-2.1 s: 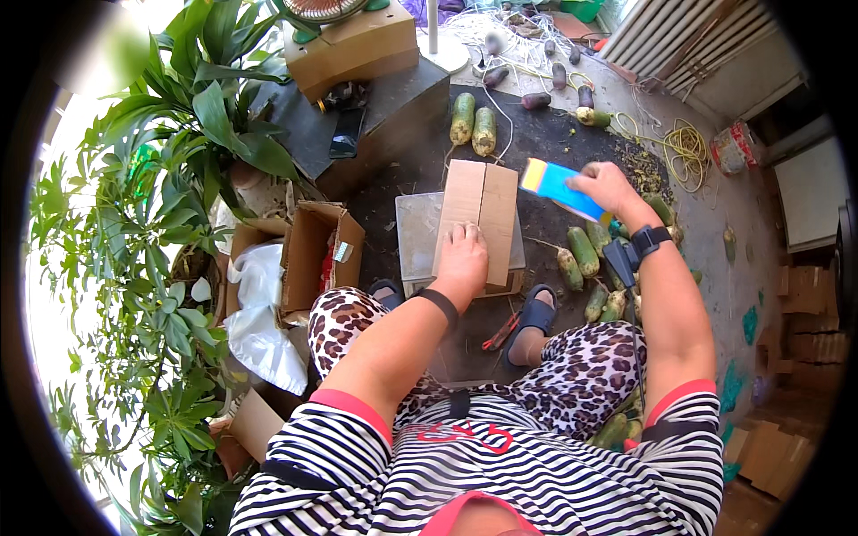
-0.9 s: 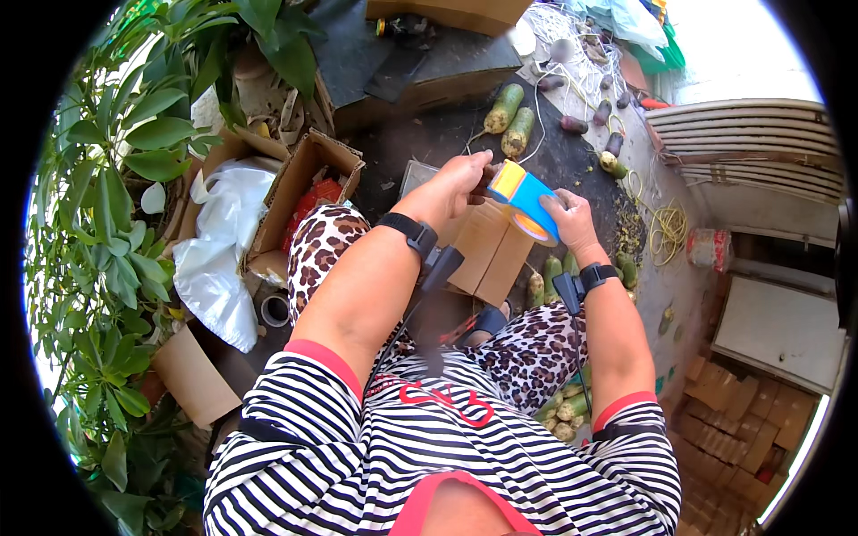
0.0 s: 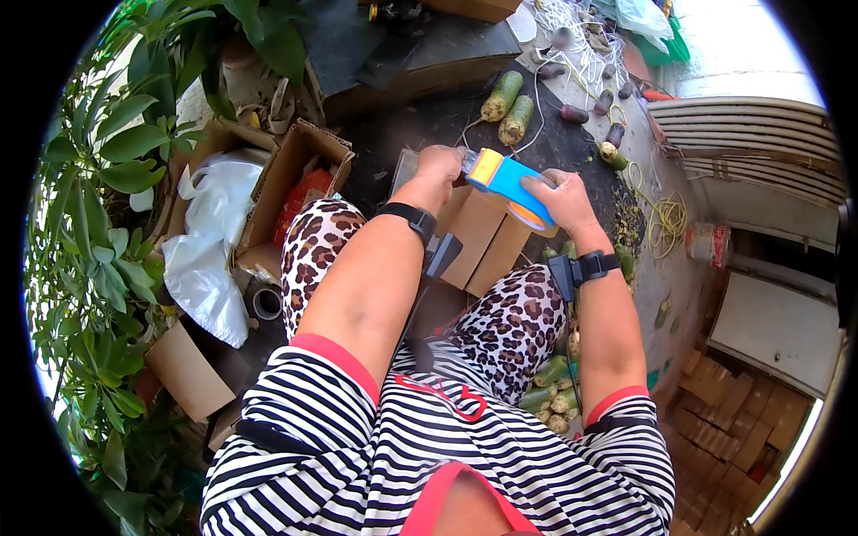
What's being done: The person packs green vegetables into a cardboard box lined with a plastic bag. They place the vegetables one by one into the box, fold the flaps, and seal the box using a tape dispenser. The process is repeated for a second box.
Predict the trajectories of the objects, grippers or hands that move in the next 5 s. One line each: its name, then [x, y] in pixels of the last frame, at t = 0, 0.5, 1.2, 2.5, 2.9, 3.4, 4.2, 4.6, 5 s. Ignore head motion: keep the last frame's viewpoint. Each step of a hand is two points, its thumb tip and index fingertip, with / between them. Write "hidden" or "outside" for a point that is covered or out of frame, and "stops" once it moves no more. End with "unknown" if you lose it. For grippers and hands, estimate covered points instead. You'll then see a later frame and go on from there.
blue and yellow tape dispenser: [511, 184] [524, 193] [519, 196] [517, 196] [517, 200] [553, 236] [561, 230] [572, 243] [586, 229]
closed brown cardboard box: [480, 241] [480, 241] [480, 241] [481, 237] [468, 226] [462, 220] [429, 226] [438, 234] [447, 242]
left hand: [461, 146]/[465, 154] [444, 141]/[447, 148] [443, 158]/[438, 160] [477, 206]/[473, 199] [497, 278]/[494, 229] [494, 271]/[492, 224] [516, 195]/[510, 190] [523, 193]/[513, 189] [525, 198]/[519, 193]
right hand: [526, 183]/[535, 188] [538, 195]/[548, 198] [533, 194]/[550, 202] [530, 192]/[545, 201] [528, 198]/[542, 205] [563, 238]/[572, 241] [576, 235]/[582, 233] [589, 248]/[595, 248] [602, 238]/[610, 228]

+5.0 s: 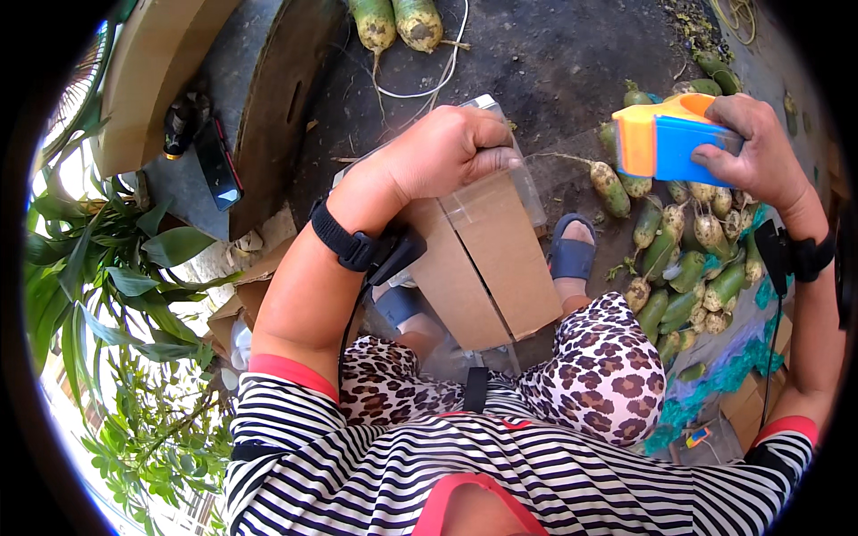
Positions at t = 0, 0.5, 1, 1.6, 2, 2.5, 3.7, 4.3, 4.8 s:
blue and yellow tape dispenser: [666, 141] [600, 136] [586, 154] [543, 129] [593, 226] [503, 307] [447, 227] [463, 218] [435, 221]
closed brown cardboard box: [472, 248] [477, 253] [470, 247] [435, 217] [414, 165] [414, 165] [414, 165] [414, 165] [391, 160]
left hand: [516, 162]/[503, 150] [515, 169]/[507, 144] [489, 150]/[490, 138] [457, 113]/[462, 106] [361, 131]/[355, 121] [377, 272]/[443, 273] [349, 241]/[354, 241] [384, 253]/[364, 242] [418, 256]/[368, 216]
right hand: [703, 155]/[710, 116] [622, 139]/[643, 120] [535, 170]/[530, 158] [496, 168]/[491, 162] [600, 227]/[595, 205] [544, 318]/[517, 264] [458, 227]/[457, 194] [475, 215]/[468, 188] [450, 222]/[448, 192]

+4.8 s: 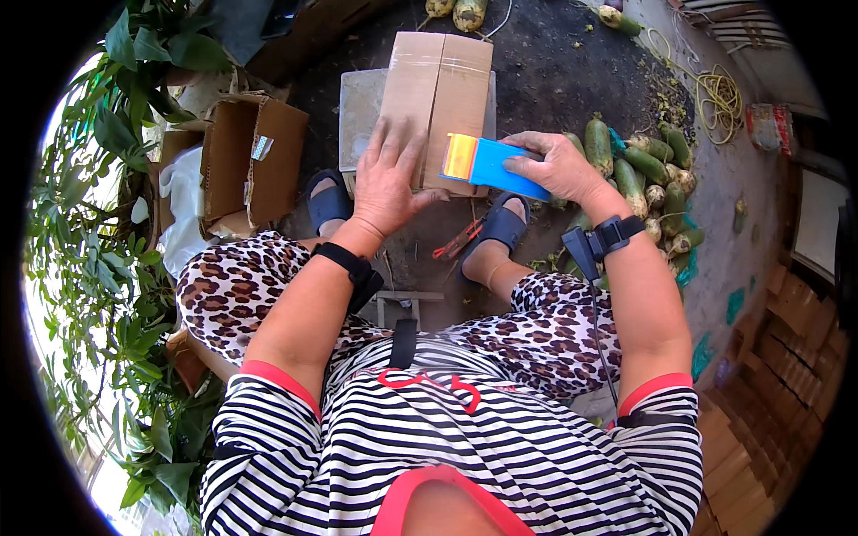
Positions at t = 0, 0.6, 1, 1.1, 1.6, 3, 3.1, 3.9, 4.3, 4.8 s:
blue and yellow tape dispenser: [488, 163] [505, 179] [511, 183] [516, 185] [521, 184] [532, 198] [527, 200] [495, 216] [527, 223] [567, 81]
left hand: [441, 196]/[421, 132] [462, 196]/[437, 129] [451, 203]/[488, 146] [451, 205]/[490, 153] [466, 158]/[486, 158] [469, 158]/[482, 151] [468, 153]/[481, 147] [473, 141]/[482, 138] [433, 139]/[440, 114] [431, 203]/[427, 206]
right hand: [511, 166]/[506, 147] [528, 181]/[522, 160] [538, 186]/[530, 163] [542, 189]/[535, 166] [544, 189]/[538, 166] [481, 174]/[481, 173] [479, 175]/[478, 170] [456, 199]/[464, 161] [485, 218]/[481, 212] [504, 60]/[498, 52]

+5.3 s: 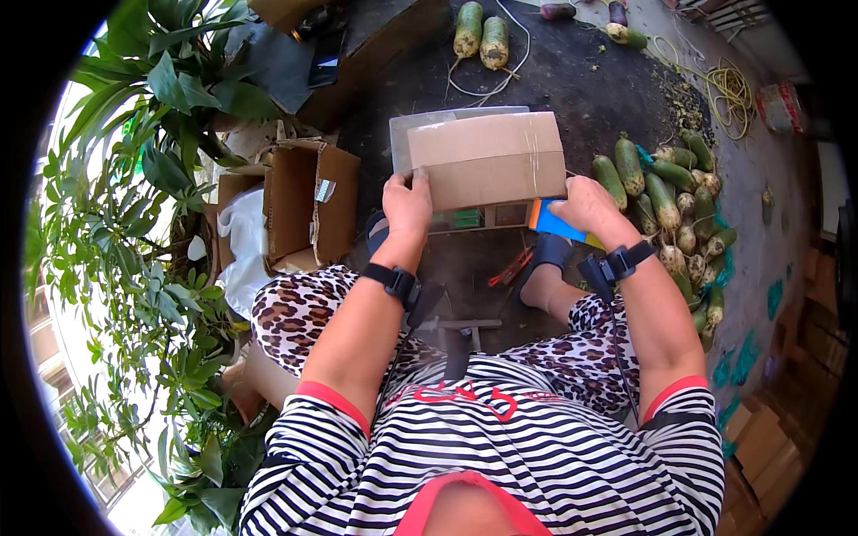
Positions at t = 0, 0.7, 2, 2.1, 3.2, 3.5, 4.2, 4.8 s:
blue and yellow tape dispenser: [552, 220] [569, 235] [474, 151] [472, 151] [478, 156] [476, 155] [580, 147] [610, 155]
closed brown cardboard box: [485, 159] [487, 166] [487, 166] [487, 166] [506, 174] [503, 168] [506, 170] [509, 164]
left hand: [422, 167]/[418, 174] [483, 201]/[514, 221] [379, 167]/[381, 173] [386, 167]/[388, 173] [434, 178]/[454, 177] [432, 143]/[425, 137] [441, 144]/[429, 139] [452, 143]/[430, 127]
right hand: [559, 205]/[568, 197] [596, 230]/[586, 212] [473, 139]/[487, 124] [474, 140]/[488, 125] [480, 141]/[495, 126] [479, 145]/[495, 131] [592, 138]/[594, 124] [620, 149]/[622, 139]

